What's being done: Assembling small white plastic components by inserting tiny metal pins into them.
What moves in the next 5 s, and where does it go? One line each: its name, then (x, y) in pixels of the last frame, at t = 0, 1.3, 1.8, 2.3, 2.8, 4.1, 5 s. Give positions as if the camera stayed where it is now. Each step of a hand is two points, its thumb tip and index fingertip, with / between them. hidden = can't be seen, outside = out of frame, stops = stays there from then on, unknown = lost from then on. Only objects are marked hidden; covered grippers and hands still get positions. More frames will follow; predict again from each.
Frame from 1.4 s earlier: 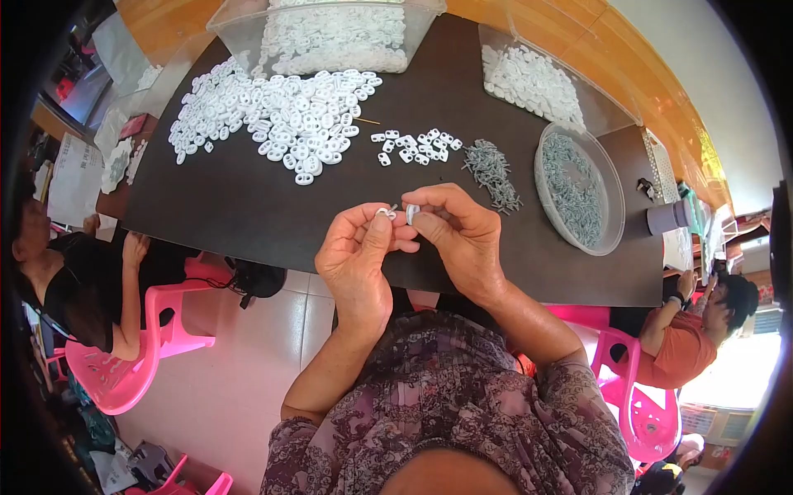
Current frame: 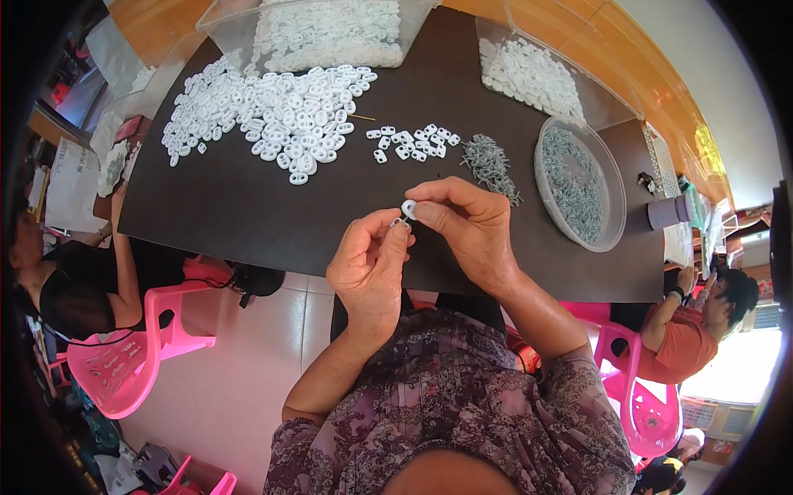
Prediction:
white oval plastic shell: (409, 209) (409, 218) (409, 224) (401, 229) (406, 229) hidden hidden
small white two-hole plastic insert: (380, 156) (380, 156) (380, 156) (380, 156) (380, 156) (380, 156) (398, 184)
left hand: (402, 229)/(398, 212) (398, 224)/(400, 203) (402, 232)/(400, 206) (390, 233)/(392, 216) (393, 231)/(397, 219) (391, 264)/(382, 259) (387, 175)/(382, 173)
right hand: (421, 208)/(415, 199) (420, 233)/(413, 207) (417, 238)/(413, 213) (407, 238)/(407, 215) (413, 234)/(414, 215) (565, 42)/(569, 39) (432, 179)/(429, 169)

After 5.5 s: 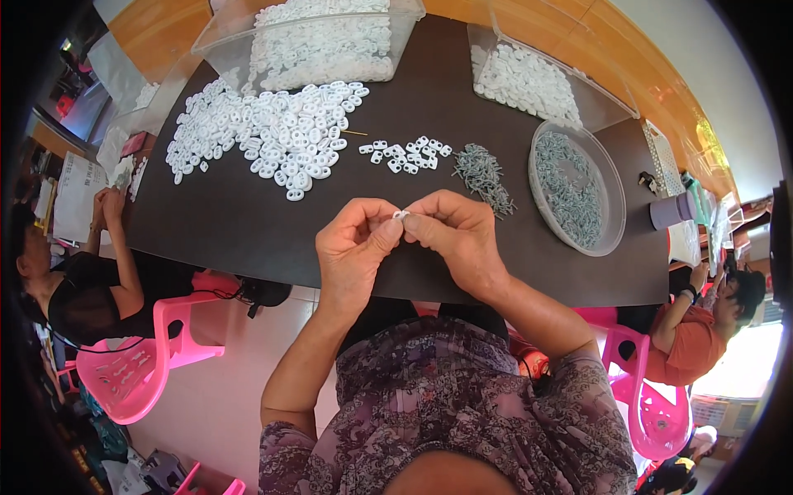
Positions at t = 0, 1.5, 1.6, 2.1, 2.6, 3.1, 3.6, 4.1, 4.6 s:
small white two-hole plastic insert: (400, 215) (390, 237) (390, 236) (391, 232) (388, 229) (386, 226) (382, 214) (370, 217) (381, 226)
left hand: (400, 221)/(399, 215) (384, 236)/(386, 232) unknown
right hand: (409, 221)/(408, 223) (459, 175)/(457, 172) (456, 171)/(454, 170) (448, 175)/(450, 174) (448, 171)/(451, 166) (446, 173)/(446, 166) (392, 211)/(390, 205) (397, 226)/(396, 212) (402, 228)/(401, 208)

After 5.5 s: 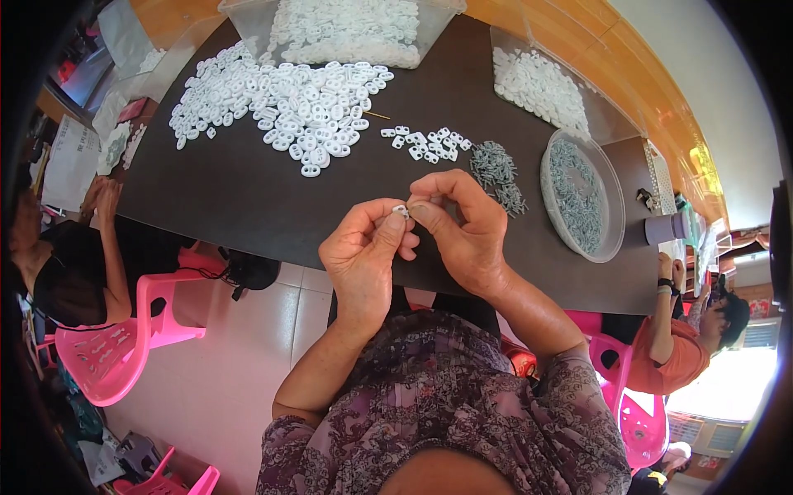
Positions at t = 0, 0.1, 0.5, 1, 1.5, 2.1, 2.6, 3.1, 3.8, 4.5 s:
small white two-hole plastic insert: (400, 210) (400, 211) (395, 211) (391, 209) (355, 213) (342, 218) stops
tiny gray metal pin: (410, 207) (410, 207) (405, 208) (398, 206) (367, 209) (354, 214) stops
left hand: (398, 212)/(403, 205) (399, 212)/(404, 205) (394, 215)/(400, 206) (393, 215)/(397, 205) (349, 215)/(356, 205) (336, 222)/(341, 212) unknown
right hand: (420, 205)/(420, 189) (421, 208)/(420, 191) (414, 210)/(414, 196) (410, 206)/(408, 193) (363, 155)/(359, 143) (360, 162)/(345, 149) (348, 168)/(335, 151) (350, 171)/(355, 162) (516, 82)/(513, 69) (371, 147)/(367, 136)

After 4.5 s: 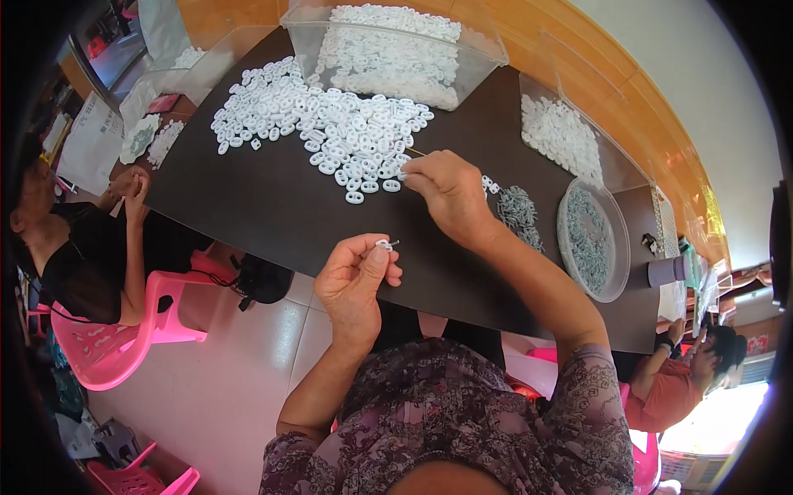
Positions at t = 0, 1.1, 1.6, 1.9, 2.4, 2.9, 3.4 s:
small white two-hole plastic insert: (383, 245) (436, 249) (440, 252) (445, 251) stops
tiny gray metal pin: (394, 243) (444, 248) (451, 249) stops
white oval plastic shell: (404, 177) (454, 249) (460, 254) (464, 254) (471, 247) (465, 243) (462, 244)
left hand: (380, 248)/(383, 238) (432, 248)/(437, 244) (438, 254)/(441, 247) (443, 252)/(447, 248) (448, 254)/(449, 244) stops
right hand: (411, 182)/(409, 172) (461, 255)/(462, 237) (470, 253)/(466, 246) (471, 254)/(467, 240) (479, 248)/(472, 235) (475, 243)/(470, 234) (472, 244)/(467, 235)

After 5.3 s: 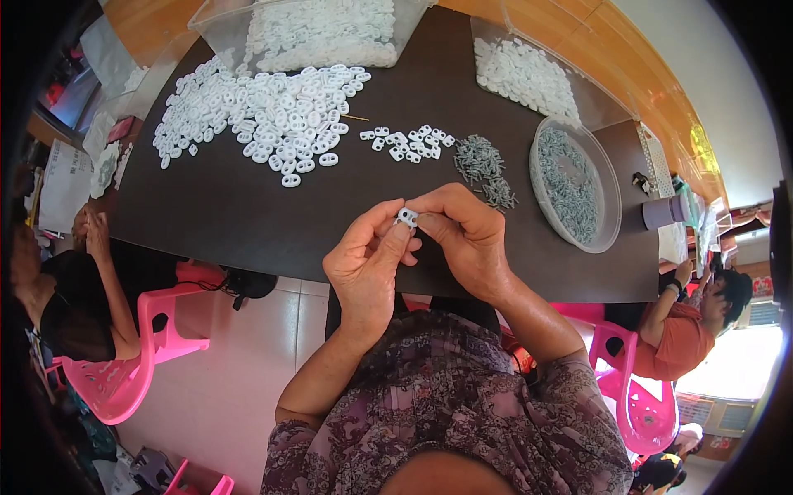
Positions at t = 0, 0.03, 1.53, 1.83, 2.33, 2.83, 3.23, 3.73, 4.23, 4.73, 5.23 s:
small white two-hole plastic insert: (404, 223) (404, 222) (406, 231) (407, 236) (410, 245) (406, 241) (404, 258) hidden hidden hidden hidden
white oval plastic shell: (408, 217) (407, 216) (409, 224) (410, 229) (412, 239) (409, 234) (405, 252) (402, 256) hidden hidden hidden
left hand: (405, 226)/(401, 201) (404, 226)/(400, 200) (392, 229)/(395, 213) (392, 235)/(397, 216) (395, 248)/(400, 228) (384, 241)/(393, 228) (391, 267)/(391, 238) (392, 265)/(392, 241) (321, 172)/(328, 157) (351, 144)/(358, 140) (356, 140)/(361, 137)
right hand: (422, 220)/(418, 206) (420, 224)/(416, 207) (413, 238)/(418, 208) (404, 245)/(420, 218) (403, 249)/(421, 226) (401, 254)/(416, 218) (396, 265)/(414, 236) (398, 267)/(411, 240) (576, 80)/(579, 68) (567, 45)/(567, 37) (505, 130)/(503, 119)

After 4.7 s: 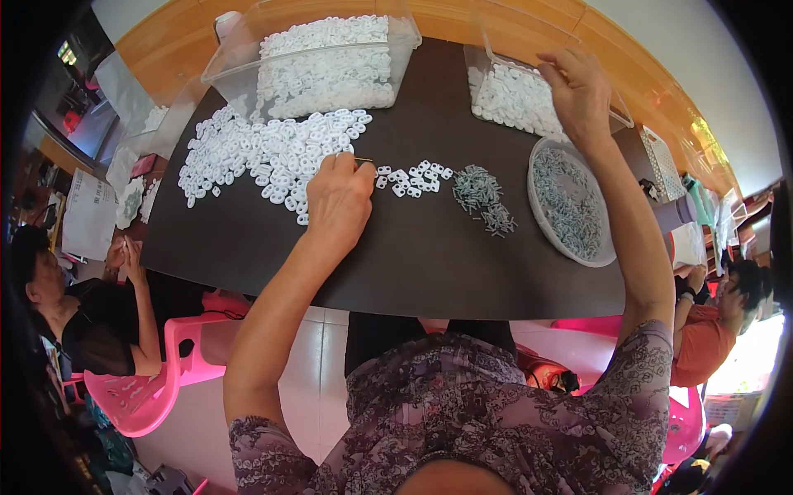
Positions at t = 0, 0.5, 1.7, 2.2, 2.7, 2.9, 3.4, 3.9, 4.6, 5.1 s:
tiny gray metal pin: hidden hidden hidden hidden (451, 206) (450, 206) (435, 236) (418, 252) stops
left hand: (358, 184)/(364, 180) (363, 180)/(366, 177) (414, 251)/(412, 247) (412, 256)/(409, 250) (412, 257)/(411, 251) (412, 257)/(410, 246) (404, 248)/(403, 234) (411, 255)/(414, 246) (409, 256)/(411, 249) (409, 257)/(410, 252)
right hand: (546, 66)/(546, 58) (491, 161)/(487, 151) (491, 217)/(491, 212) (466, 215)/(463, 211) (468, 212)/(466, 206) (464, 210)/(465, 206) (447, 238)/(448, 227) (427, 253)/(427, 238) (424, 256)/(424, 241) (421, 256)/(422, 245)

